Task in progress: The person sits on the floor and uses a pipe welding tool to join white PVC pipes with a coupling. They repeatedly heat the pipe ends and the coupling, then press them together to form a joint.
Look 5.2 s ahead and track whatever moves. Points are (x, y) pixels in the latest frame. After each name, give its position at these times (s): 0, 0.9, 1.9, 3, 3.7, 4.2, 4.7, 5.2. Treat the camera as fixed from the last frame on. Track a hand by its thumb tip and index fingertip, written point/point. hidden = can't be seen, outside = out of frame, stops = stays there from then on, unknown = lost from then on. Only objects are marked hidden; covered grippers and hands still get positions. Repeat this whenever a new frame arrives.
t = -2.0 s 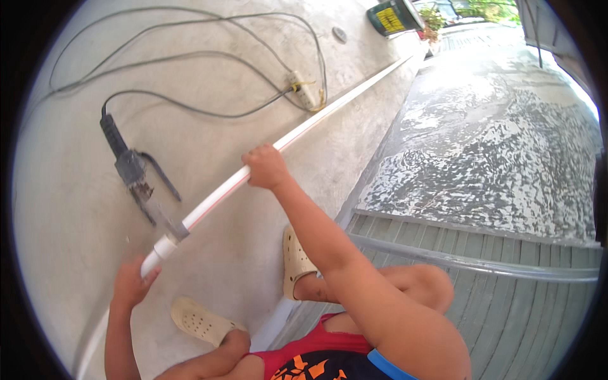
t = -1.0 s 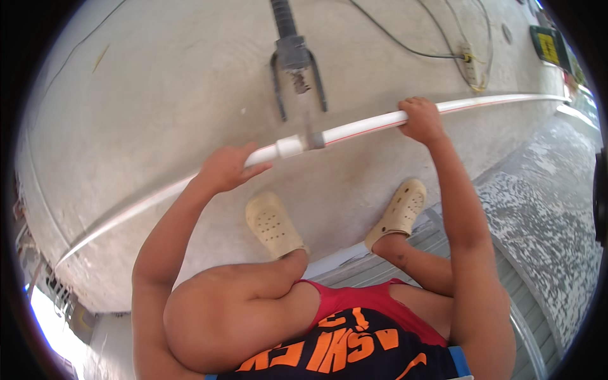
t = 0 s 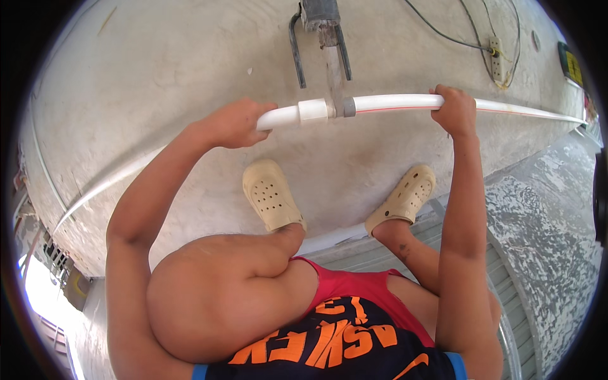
white pipe with coupling: (154, 155) (171, 140) (180, 146) (218, 140) (188, 144) (191, 141) (215, 142) (176, 150)
long white pipe with red stripe: (486, 105) (488, 108) (454, 102) (460, 100) stops
left hand: (264, 133)/(271, 121) (261, 120)/(271, 105) (275, 128)/(266, 126) (276, 141)/(257, 136) (265, 133)/(257, 132) (263, 132)/(258, 130) (274, 147)/(257, 141) (262, 137)/(252, 137)
right hand: (437, 103)/(435, 95) (441, 103)/(439, 96) (397, 105)/(396, 98) (399, 103)/(400, 92) (403, 105)/(403, 102) (402, 110)/(399, 102) (401, 107)/(403, 94) (410, 104)/(404, 97)

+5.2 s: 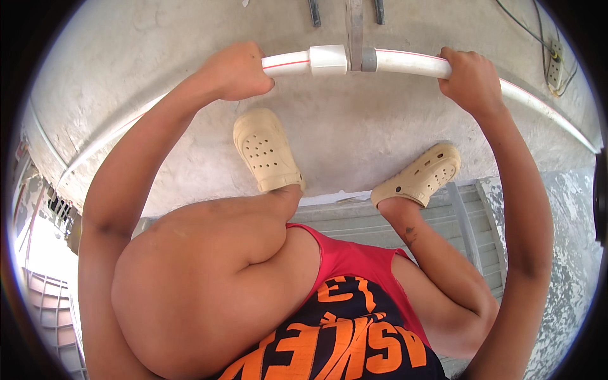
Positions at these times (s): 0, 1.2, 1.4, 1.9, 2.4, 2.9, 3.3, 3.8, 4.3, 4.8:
white pipe with coupling: (152, 105) (169, 97) (174, 95) (178, 92) (178, 92) (176, 93) (175, 96) (173, 96) (173, 96) (177, 93)
right hand: (451, 73)/(445, 63) (442, 73)/(447, 61) (449, 71)/(448, 62) (449, 77)/(446, 69) (447, 79)/(445, 70) (445, 80)/(446, 69) (435, 77)/(434, 64) (438, 75)/(435, 66) (433, 70)/(433, 57) (437, 72)/(433, 63)

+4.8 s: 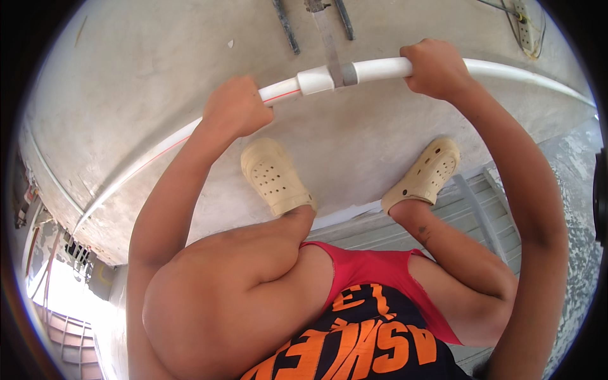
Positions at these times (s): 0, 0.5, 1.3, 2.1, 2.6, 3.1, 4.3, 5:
white pipe with coupling: (185, 132) (191, 129) (186, 132) (183, 135) (152, 150) (133, 162) outside outside
long white pipe with red stripe: (485, 67) (496, 68) (491, 65) (503, 71) (489, 66) (484, 71) (484, 74) (488, 79)
pipe welding tool: (313, 7) (313, 7) (313, 7) (313, 7) (313, 7) (313, 7) outside outside
left hand: (258, 109)/(250, 109) (258, 104)/(253, 99) (256, 101)/(251, 95) (251, 110)/(244, 108) (241, 106)/(227, 106) (224, 104)/(211, 103) outside outside
right hand: (415, 71)/(410, 62) (412, 73)/(408, 62) (412, 66)/(410, 62) (415, 73)/(417, 65) (416, 69)/(416, 60) (417, 68)/(410, 59) (415, 70)/(416, 69) (419, 71)/(420, 73)

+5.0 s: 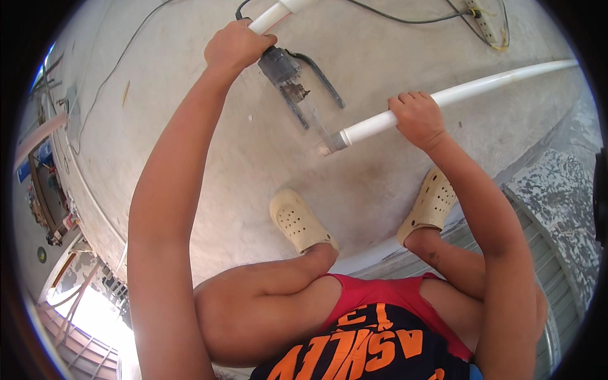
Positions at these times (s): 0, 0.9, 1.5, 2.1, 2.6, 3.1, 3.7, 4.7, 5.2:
white pipe with coupling: (268, 19) (257, 14) (149, 256) (197, 246) (218, 225) (219, 221) (222, 221) (227, 220) (232, 216)
long white pipe with red stripe: (458, 93) (479, 81) (536, 89) (497, 109) (463, 115) (451, 112) (449, 112) (443, 119) (436, 121)
pipe welding tool: (280, 68) (257, 69) (249, 121) stops
left hand: (270, 43)/(255, 37) (256, 37)/(242, 32) (266, 182)/(245, 168) (307, 211)/(285, 200) (295, 201)/(280, 192) (293, 197)/(275, 188) (293, 198)/(275, 190) (298, 199)/(280, 192) (305, 197)/(286, 196)
right hand: (397, 111)/(398, 112) (420, 107)/(421, 101) (461, 108)/(460, 98) (430, 146)/(428, 130) (397, 146)/(399, 137) (388, 141)/(388, 133) (386, 142)/(386, 134) (386, 151)/(387, 144) (386, 153)/(387, 148)

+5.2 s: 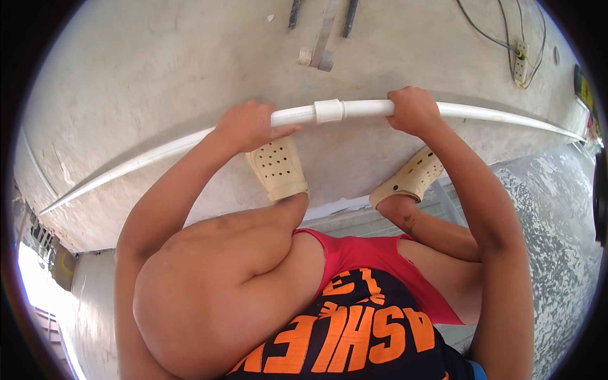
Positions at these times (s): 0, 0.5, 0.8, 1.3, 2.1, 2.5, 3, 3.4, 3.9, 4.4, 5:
white pipe with coupling: (190, 142) (194, 139) (193, 140) (194, 139) (192, 139) (190, 137) (181, 152) (188, 166) (211, 165) (210, 169) (194, 130)
long white pipe with red stripe: (456, 110) (454, 110) (450, 109) (449, 109) (447, 108) (448, 107) (453, 117) (456, 133) (464, 142) (459, 134) (459, 110)
left hand: (297, 132)/(265, 126) (298, 135)/(268, 128) (294, 135)/(265, 129) (294, 134)/(263, 128) (292, 134)/(261, 127) (292, 133)/(262, 127) (280, 152)/(254, 138) (264, 167)/(256, 162) (287, 163)/(280, 162) (286, 161)/(278, 158) (272, 122)/(267, 118)
right hand: (394, 113)/(396, 109) (391, 118)/(393, 114) (388, 118)/(391, 115) (386, 118)/(388, 114) (382, 117)/(386, 113) (381, 116)/(385, 112) (381, 129)/(387, 124) (387, 144)/(391, 139) (398, 149)/(401, 143) (396, 145)/(397, 139) (390, 108)/(393, 105)

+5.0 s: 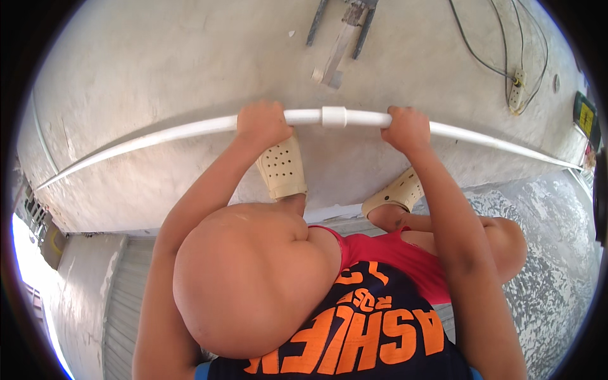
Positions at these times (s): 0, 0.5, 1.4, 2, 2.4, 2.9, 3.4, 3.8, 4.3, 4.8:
left hand: (281, 128)/(277, 124) (279, 127)/(274, 124) (279, 128)/(276, 124) (273, 123)/(268, 117) (271, 119)/(267, 115) (281, 121)/(276, 117) stops
right hand: (389, 126)/(392, 123) (384, 126)/(387, 123) (384, 124)/(386, 120) (375, 120)/(375, 121) (373, 119)/(372, 120) (382, 121)/(385, 117) stops

